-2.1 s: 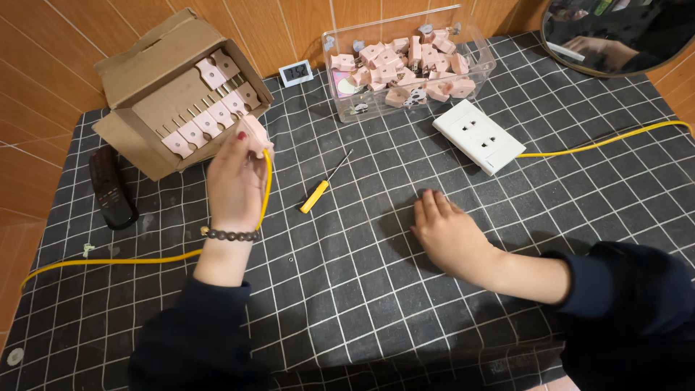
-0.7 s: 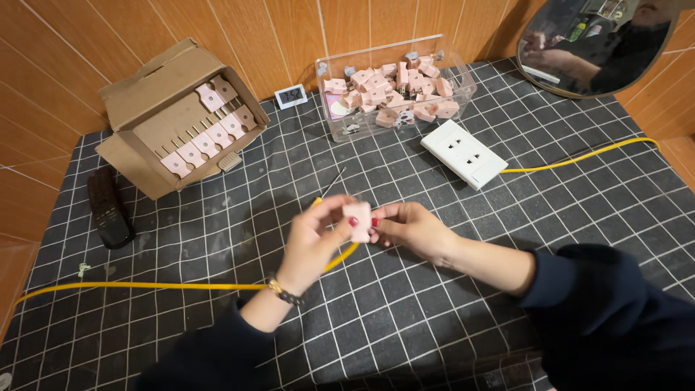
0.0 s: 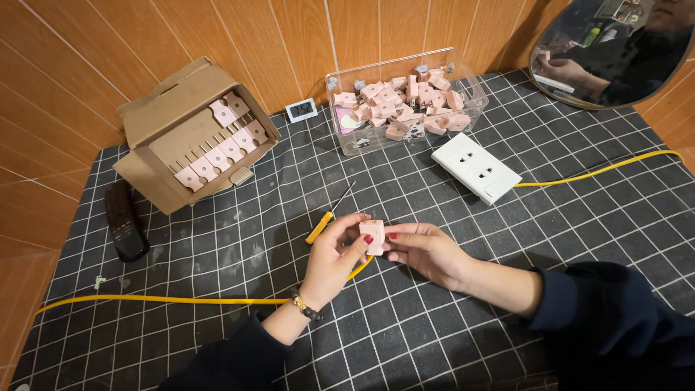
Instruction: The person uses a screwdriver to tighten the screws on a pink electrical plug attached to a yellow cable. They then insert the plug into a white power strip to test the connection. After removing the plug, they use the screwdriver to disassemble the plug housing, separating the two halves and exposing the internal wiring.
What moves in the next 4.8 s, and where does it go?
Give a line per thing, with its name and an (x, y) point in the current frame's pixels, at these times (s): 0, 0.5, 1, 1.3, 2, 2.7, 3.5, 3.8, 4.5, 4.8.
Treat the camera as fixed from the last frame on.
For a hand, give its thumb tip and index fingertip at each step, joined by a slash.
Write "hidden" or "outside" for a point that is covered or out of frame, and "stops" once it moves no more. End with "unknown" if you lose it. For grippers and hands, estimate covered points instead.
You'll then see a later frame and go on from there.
pink plug with yellow cable: (372, 236) (379, 240) (379, 238) (376, 239) (377, 237) (406, 197) (403, 196) (403, 198) (400, 206) (399, 206)
yellow-handled screwdriver: (328, 217) (328, 217) (328, 217) (328, 217) (328, 217) (330, 212) (358, 233) stops
left hand: (371, 238)/(370, 220) (377, 245)/(375, 226) (378, 244)/(378, 224) (372, 237)/(374, 219) (376, 241)/(375, 223) (315, 211)/(326, 200) (361, 239)/(361, 232) (362, 239)/(363, 236) (367, 242)/(369, 240) (367, 240)/(370, 237)
right hand: (389, 236)/(377, 233) (378, 260)/(374, 239) (376, 259)/(374, 243) (387, 236)/(374, 235) (376, 259)/(372, 238) (403, 204)/(402, 199) (396, 207)/(397, 201) (395, 208)/(398, 202) (394, 215)/(405, 210) (393, 215)/(404, 210)

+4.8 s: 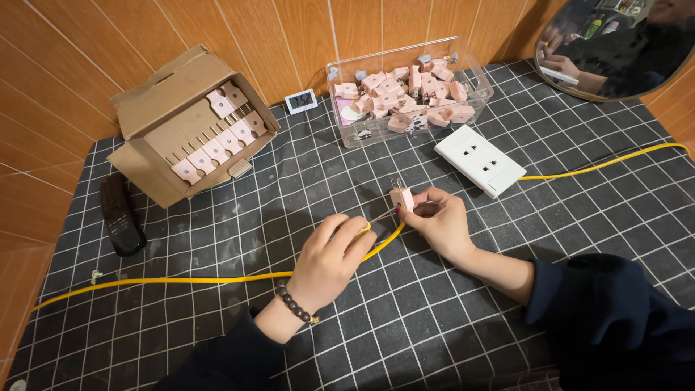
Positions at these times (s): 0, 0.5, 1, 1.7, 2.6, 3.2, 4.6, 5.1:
pink plug with yellow cable: (402, 200) (401, 200) (401, 201) (401, 201) (407, 195) (406, 199) (408, 211) (391, 257)
yellow-handled screwdriver: (366, 227) (360, 225) (368, 226) (363, 229) (356, 225) (360, 235) (319, 204) (319, 204)
left hand: (370, 234)/(373, 231) (358, 230)/(358, 220) (372, 235)/(374, 226) (369, 236)/(364, 218) (353, 220)/(357, 211) (362, 231)/(373, 219) (390, 258)/(389, 221) (392, 268)/(394, 239)
right hand: (396, 209)/(406, 204) (395, 211)/(406, 204) (397, 210)/(406, 204) (396, 214)/(406, 207) (404, 205)/(414, 196) (403, 208)/(413, 198) (404, 212)/(397, 195) (390, 233)/(411, 273)

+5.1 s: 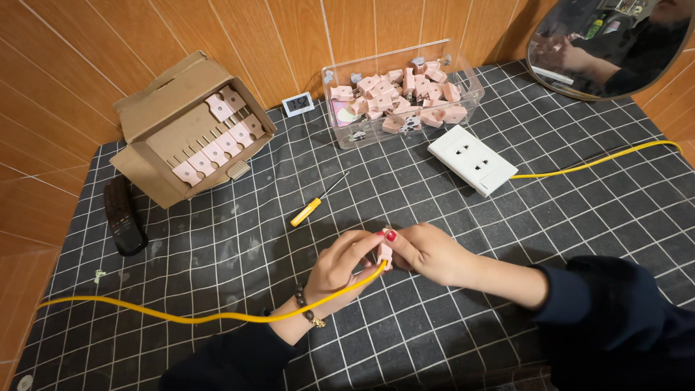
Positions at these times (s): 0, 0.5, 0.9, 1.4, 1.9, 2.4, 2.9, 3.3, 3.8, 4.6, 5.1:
pink plug with yellow cable: (384, 253) (374, 236) (366, 227) (361, 229) (358, 226) (364, 232) (363, 225) stops
white power strip: (472, 160) (472, 160) (473, 159) (391, 226) (383, 232) (387, 233) (385, 226) stops
left hand: (385, 263)/(386, 234) (369, 247)/(370, 231) (364, 238)/(360, 218) (360, 234)/(358, 217) (371, 231)/(364, 218) (374, 246)/(367, 218) (379, 255)/(362, 207) (380, 254)/(363, 205) (380, 254)/(359, 200) (381, 254)/(362, 202) (379, 252)/(355, 194)
right hand: (383, 230)/(404, 269) (436, 188)/(459, 169) (459, 184)/(498, 166) (413, 254)/(403, 202) (403, 259)/(387, 204) (408, 258)/(398, 204) (405, 243)/(396, 197) (405, 244)/(397, 199) (404, 243)/(396, 195) (404, 244)/(397, 198) (405, 245)/(400, 190)

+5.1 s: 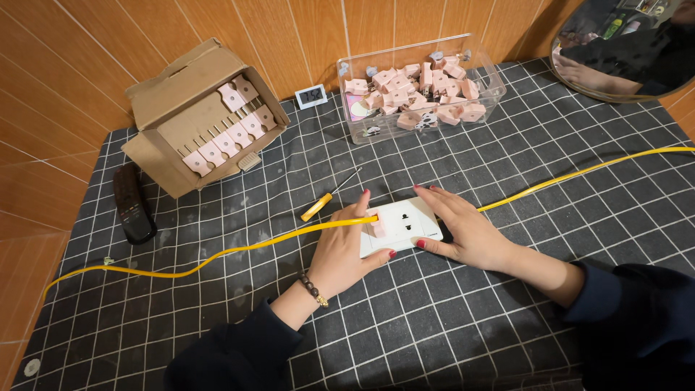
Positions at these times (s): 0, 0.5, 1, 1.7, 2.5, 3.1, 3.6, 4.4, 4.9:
left hand: (391, 252)/(368, 192) (388, 250)/(363, 192) (390, 250)/(369, 200) (393, 253)/(374, 204) (389, 250)/(363, 192) (388, 249)/(363, 194) (393, 253)/(373, 201) (392, 250)/(370, 193) (394, 251)/(374, 207)

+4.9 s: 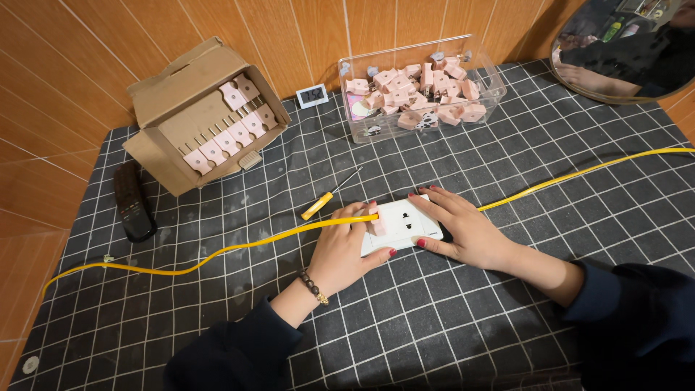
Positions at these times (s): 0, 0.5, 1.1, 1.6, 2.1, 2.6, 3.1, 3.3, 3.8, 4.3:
left hand: (394, 250)/(374, 206) (389, 248)/(367, 192) (390, 249)/(368, 194) (393, 252)/(374, 204) (390, 249)/(367, 192) (392, 252)/(373, 204) (389, 249)/(365, 191) (394, 252)/(375, 200) (393, 253)/(373, 207) (392, 249)/(369, 191)

